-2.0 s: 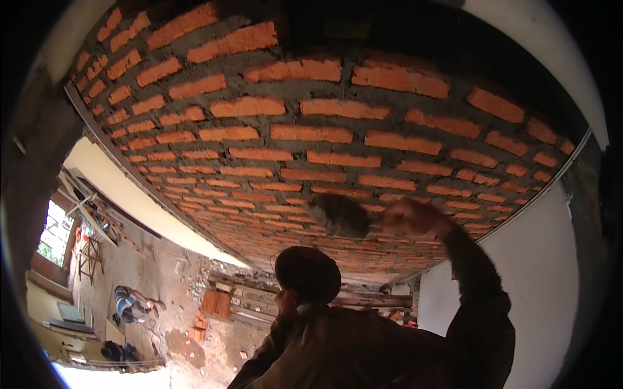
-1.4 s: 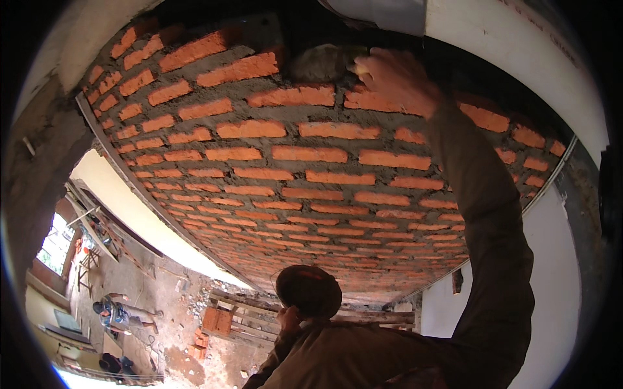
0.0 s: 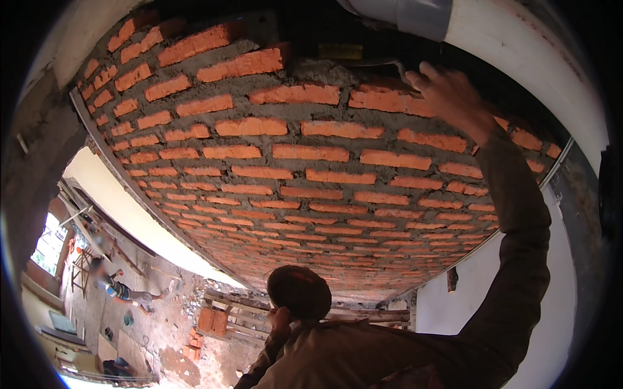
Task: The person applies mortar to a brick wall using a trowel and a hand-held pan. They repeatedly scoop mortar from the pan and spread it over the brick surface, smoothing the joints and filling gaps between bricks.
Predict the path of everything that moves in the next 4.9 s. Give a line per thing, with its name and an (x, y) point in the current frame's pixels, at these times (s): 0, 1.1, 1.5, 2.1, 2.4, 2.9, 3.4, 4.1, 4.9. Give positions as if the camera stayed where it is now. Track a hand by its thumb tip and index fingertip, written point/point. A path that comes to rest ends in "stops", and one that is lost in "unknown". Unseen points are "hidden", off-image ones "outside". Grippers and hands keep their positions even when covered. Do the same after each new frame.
wooden-handled trowel: (382, 64) (311, 285) (304, 294) (320, 289) (314, 316) (314, 316) (314, 316) (317, 303) (321, 286)
left hand: (287, 309)/(284, 310) (292, 309)/(291, 313) (290, 312)/(291, 311) (291, 313)/(291, 312) (288, 311)/(289, 311) (289, 313)/(290, 312) (292, 314)/(292, 311) (292, 314)/(293, 313) (304, 312)/(294, 306)
right hand: (426, 89)/(415, 72) (331, 287)/(332, 284) (316, 297)/(320, 296) (331, 294)/(333, 292) (318, 316)/(317, 319) (332, 299)/(334, 295) (319, 315)/(322, 318) (328, 308)/(328, 307) (341, 291)/(347, 296)

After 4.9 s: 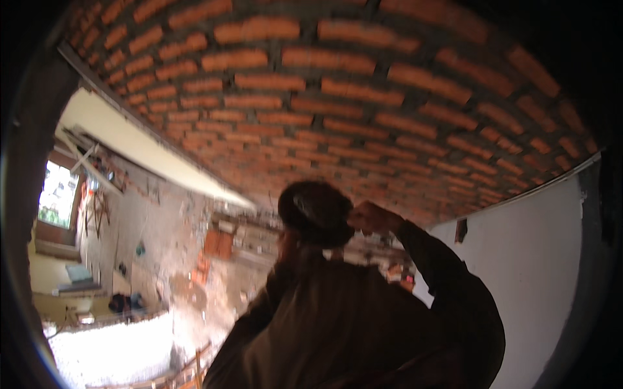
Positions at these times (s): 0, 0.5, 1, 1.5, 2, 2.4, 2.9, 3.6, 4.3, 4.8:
dark round mortar pan: (314, 214) (320, 221) (311, 218) (310, 222) (313, 215) (314, 199) (294, 186) (277, 180) (284, 180) (298, 186)
wooden-handled trowel: (329, 213) (446, 14) outside (398, 130) (322, 223) (327, 192) (308, 208) (283, 206) (285, 204) (289, 208)
left hand: (308, 240)/(298, 232) (306, 245)/(300, 237) (296, 239)/(292, 235) (293, 239)/(291, 237) (294, 220)/(297, 208) (291, 194)/(288, 177) (268, 185)/(270, 165) (255, 173)/(263, 155) (264, 167)/(272, 154) (283, 171)/(293, 153)
right hand: (350, 222)/(355, 228) (490, 26)/(495, 47) (517, 22)/(514, 4) (417, 157)/(418, 139) (331, 224)/(332, 223) (335, 206)/(331, 193) (315, 216)/(318, 210) (287, 215)/(290, 215) (290, 211)/(294, 211) (286, 210)/(289, 207)

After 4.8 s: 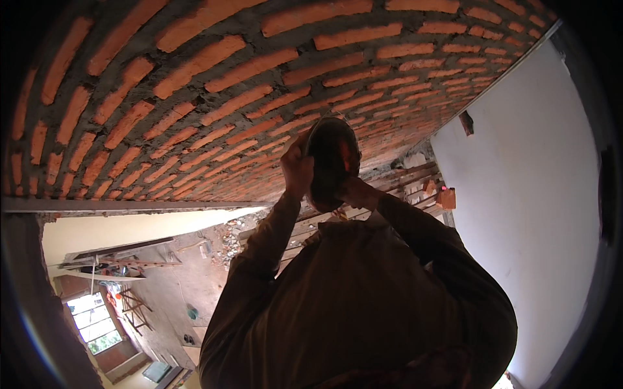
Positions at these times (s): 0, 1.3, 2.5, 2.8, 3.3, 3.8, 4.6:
dark round mortar pan: (332, 163) (378, 159) (349, 166) (341, 173) (334, 181) (329, 176) (347, 146)
wooden-handled trowel: (333, 189) hidden hidden hidden hidden outside (364, 128)
left hand: (308, 158)/(307, 134) (356, 174)/(354, 171) (327, 181)/(325, 180) (318, 188)/(315, 182) (312, 195)/(311, 190) (308, 187)/(304, 187) (319, 157)/(319, 161)

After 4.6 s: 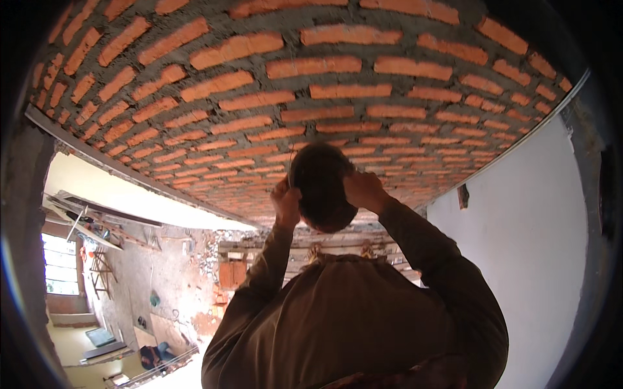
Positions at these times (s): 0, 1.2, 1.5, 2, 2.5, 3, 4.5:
dark round mortar pan: (322, 187) (339, 197) (345, 197) (337, 185) (352, 196) (338, 193) (383, 192)
wooden-handled trowel: (345, 175) (348, 188) (349, 218) (357, 182) (356, 201) (325, 212) (420, 181)
left hand: (295, 189)/(295, 193) (320, 183)/(325, 167) (330, 184)/(333, 175) (311, 175)/(314, 156) (343, 175)/(346, 165) (315, 178)/(309, 181) (353, 185)/(353, 187)
right hand: (348, 198)/(351, 196) (353, 204)/(355, 196) (347, 219)/(351, 221) (360, 196)/(361, 184) (356, 198)/(359, 194) (333, 224)/(334, 232) (446, 192)/(449, 204)

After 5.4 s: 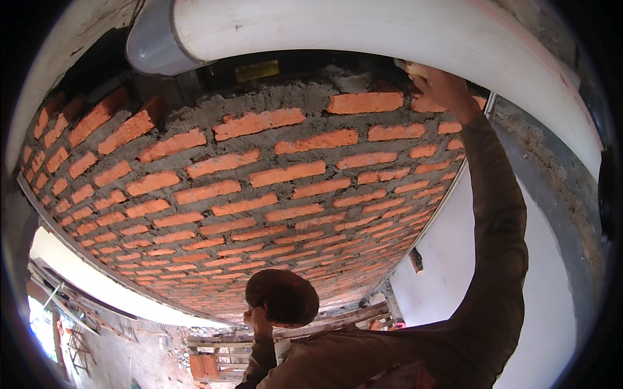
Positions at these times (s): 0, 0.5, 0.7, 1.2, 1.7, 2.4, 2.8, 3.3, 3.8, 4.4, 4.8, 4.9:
dark round mortar pan: (282, 298) (276, 305) (274, 306) (258, 308) (248, 299) (237, 294) (236, 285) (242, 296) (238, 286) (244, 287) (249, 290) (244, 293)
wooden-handled trowel: (394, 64) (414, 69) (393, 61) (325, 50) (353, 124) (253, 282) (247, 283) (239, 283) (249, 296) (254, 303) (257, 307) (246, 310)
left hand: (260, 310)/(253, 310) (255, 317)/(249, 318) (253, 315)/(247, 316) (238, 317)/(234, 317) (229, 304)/(226, 306) (214, 296)/(215, 300) (212, 289)/(211, 285) (218, 294)/(214, 293) (216, 285)/(215, 283) (222, 282)/(219, 275) (226, 289)/(224, 282) (221, 291)/(215, 288)
right hand: (414, 75)/(409, 60) (443, 87)/(431, 70) (424, 60)/(414, 46) (354, 62)/(354, 51) (361, 150)/(350, 150) (259, 296)/(261, 291) (250, 293)/(249, 286) (249, 298)/(249, 293) (252, 295)/(249, 287) (260, 308)/(261, 304) (265, 308)/(271, 314) (254, 312)/(259, 319)

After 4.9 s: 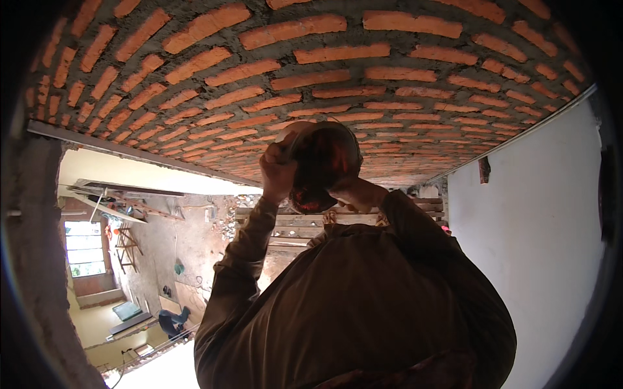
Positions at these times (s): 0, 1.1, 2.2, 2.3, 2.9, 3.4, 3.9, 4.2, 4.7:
dark round mortar pan: (323, 165) (317, 161) (320, 152) (327, 147) (343, 163) (395, 160) (385, 170) (379, 172) (378, 166)
wooden-handled trowel: (319, 187) (315, 176) (336, 162) (349, 162) (336, 193) (470, 129) hidden hidden (584, 94)
left hand: (294, 162)/(286, 158) (285, 157)/(285, 142) (287, 149)/(283, 135) (296, 147)/(292, 131) (318, 145)/(318, 136) (363, 162)/(361, 159) (355, 172)/(353, 174) (345, 174)/(342, 176) (349, 172)/(348, 169)
right hand: (330, 190)/(333, 199) (332, 193)/(334, 196) (355, 180)/(353, 172) (364, 172)/(360, 158) (348, 199)/(349, 209) (505, 155)/(502, 175) unknown

